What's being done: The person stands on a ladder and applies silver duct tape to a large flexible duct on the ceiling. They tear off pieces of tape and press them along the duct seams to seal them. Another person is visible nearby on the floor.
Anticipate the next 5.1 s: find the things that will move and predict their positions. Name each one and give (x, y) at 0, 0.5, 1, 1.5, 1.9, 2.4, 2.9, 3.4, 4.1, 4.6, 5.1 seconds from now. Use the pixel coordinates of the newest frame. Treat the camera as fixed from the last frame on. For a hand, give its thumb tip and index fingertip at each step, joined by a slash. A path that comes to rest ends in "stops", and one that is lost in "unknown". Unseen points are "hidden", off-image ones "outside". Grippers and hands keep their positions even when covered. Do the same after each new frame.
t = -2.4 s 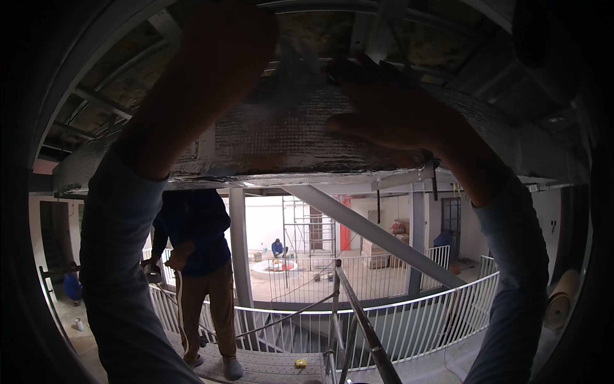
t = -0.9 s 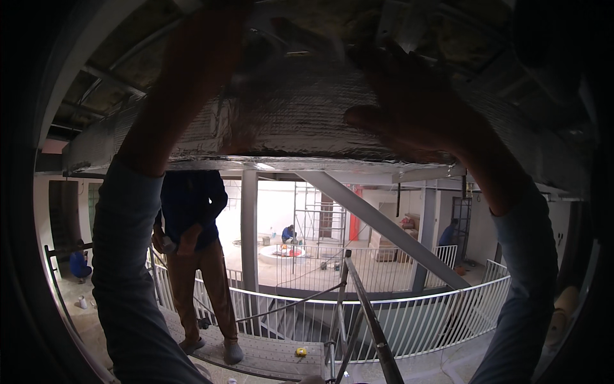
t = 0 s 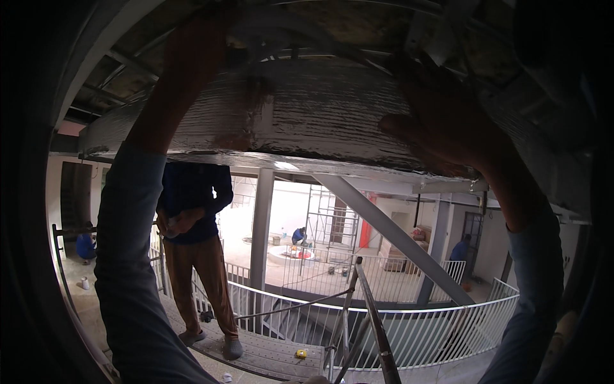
silver duct tape roll: (251, 40) (220, 47) (207, 57) (204, 60) (209, 63) (210, 65) (211, 67) (216, 66) (218, 63) (207, 62) (212, 56)
left hand: (220, 31)/(230, 4) (195, 44)/(202, 18) (187, 54)/(192, 25) (178, 51)/(186, 25) (178, 52)/(186, 26) (181, 66)/(185, 31) (180, 65)/(186, 30) (194, 56)/(188, 28) (190, 58)/(189, 35) (187, 54)/(187, 30) (188, 51)/(177, 22)
right hand: (389, 119)/(394, 61) (388, 119)/(395, 62) (372, 120)/(383, 59) (359, 118)/(369, 56) (319, 129)/(334, 56) (339, 134)/(367, 65) (417, 156)/(447, 98) (380, 134)/(403, 77) (281, 66)/(294, 24) (216, 27)/(232, 1) (291, 3)/outside

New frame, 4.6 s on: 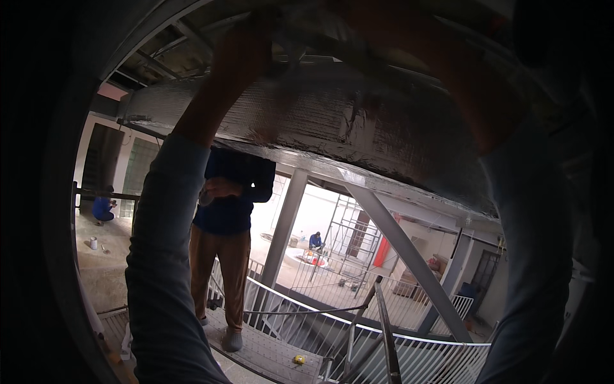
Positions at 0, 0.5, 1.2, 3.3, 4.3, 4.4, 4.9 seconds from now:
silver duct tape roll: (290, 53) (295, 48) (278, 49) (262, 56) (256, 56) (255, 56) (269, 55)
left hand: (268, 40)/(274, 14) (269, 36)/(265, 3) (257, 37)/(260, 7) (240, 38)/(253, 18) (239, 45)/(246, 18) (240, 46)/(248, 18) (256, 42)/(265, 13)
right hand: (319, 19)/outside (393, 18)/(403, 1) (431, 24)/(437, 9) (388, 135)/(387, 75) (309, 115)/(317, 63) (306, 115)/(310, 66) (329, 128)/(330, 66)

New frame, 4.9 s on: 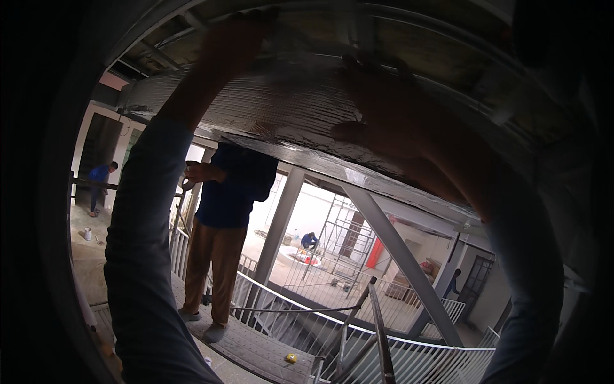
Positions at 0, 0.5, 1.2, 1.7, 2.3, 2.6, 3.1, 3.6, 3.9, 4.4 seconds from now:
silver duct tape roll: (278, 48) (270, 49) (255, 50) (246, 60) (256, 52) hidden hidden hidden hidden hidden
left hand: (266, 34)/(278, 5) (264, 49)/(267, 9) (233, 39)/(245, 10) (227, 34)/(238, 9) (238, 42)/(236, 31) (275, 93)/(277, 76) (189, 334)/(188, 321) (138, 358)/(133, 344) (144, 309)/(143, 295) (218, 144)/(225, 131)
right hand: (338, 125)/(342, 63) (417, 170)/(434, 110) (472, 188)/(502, 145) (472, 186)/(504, 147) (532, 228)/(545, 203) (412, 340)/(419, 342) (394, 347)/(399, 350) (404, 353)/(409, 352) (402, 355)/(406, 355) (398, 360)/(401, 354)

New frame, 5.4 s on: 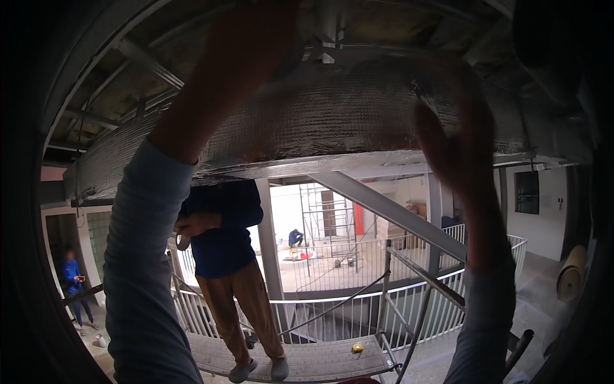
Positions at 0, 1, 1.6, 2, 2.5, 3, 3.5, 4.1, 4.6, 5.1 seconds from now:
silver duct tape roll: (305, 43) (286, 56) (283, 49) (274, 47) (254, 50) (228, 56) (195, 68) (186, 71) (186, 73) (184, 78)
left hand: (275, 28)/(275, 9) (249, 46)/(258, 21) (255, 39)/(248, 20) (243, 35)/(241, 7) (223, 41)/(222, 11) (199, 53)/(196, 22) (171, 66)/(168, 46) (162, 67)/(162, 48) (161, 70)/(160, 49) (159, 73)/(159, 51)
right hand: (413, 106)/(423, 66) (347, 17)/(344, 15) (381, 16)/(376, 5) (378, 11)/(376, 6) (386, 19)/(388, 8) (403, 15)/(403, 9) (391, 28)/(389, 16) (388, 27)/outside (362, 65)/(370, 39) (274, 129)/(309, 65)

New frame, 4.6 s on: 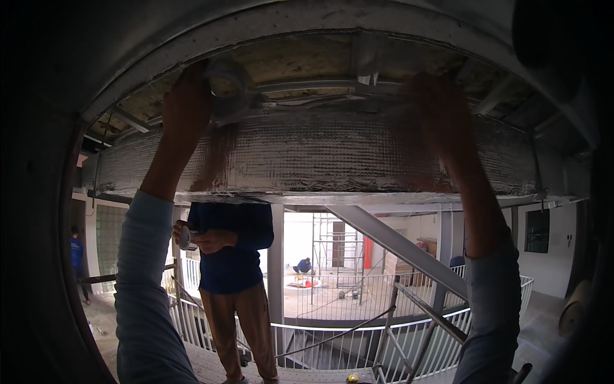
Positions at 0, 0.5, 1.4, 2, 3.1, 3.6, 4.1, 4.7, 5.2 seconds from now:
silver duct tape roll: (226, 88) (223, 92) (218, 98) (212, 101) (207, 106) (209, 107) (210, 106) (220, 108) (213, 105)
left hand: (202, 80)/(204, 60) (200, 83)/(203, 61) (187, 93)/(189, 71) (185, 97)/(188, 72) (185, 95)/(186, 77) (188, 91)/(187, 78) (189, 92)/(190, 70) (207, 93)/(212, 70) (196, 97)/(204, 75)
right hand: (396, 105)/(405, 80) (309, 158)/(348, 100) (273, 156)/(303, 101) (307, 144)/(340, 94) (257, 147)/(278, 94) (250, 154)/(269, 103) (239, 162)/(253, 112) (219, 172)/(227, 143) (255, 169)/(271, 112)

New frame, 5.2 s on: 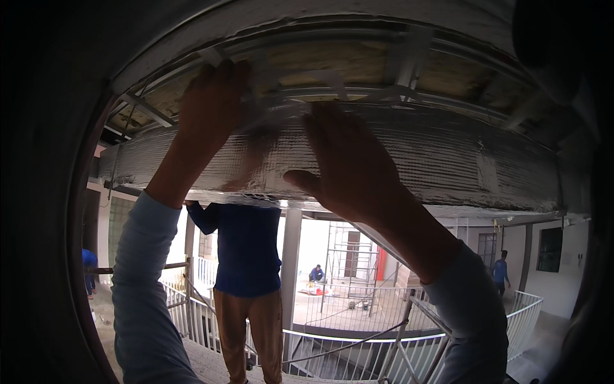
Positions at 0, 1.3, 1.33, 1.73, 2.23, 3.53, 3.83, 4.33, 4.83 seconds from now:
silver duct tape roll: (249, 101) (226, 113) (226, 113) (240, 96) (244, 92) (192, 105) (190, 106) (185, 111) (183, 111)
left hand: (232, 91)/(242, 70) (203, 101)/(209, 67) (204, 99)/(209, 66) (211, 82)/(213, 40) (220, 81)/(214, 48) (177, 94)/(172, 81) (173, 97)/(169, 84) (167, 104)/(164, 91) (164, 102)/(161, 94)
right hand: (294, 171)/(314, 113) (268, 117)/(279, 74) (270, 104)/(282, 63) (331, 43)/(342, 17) unknown

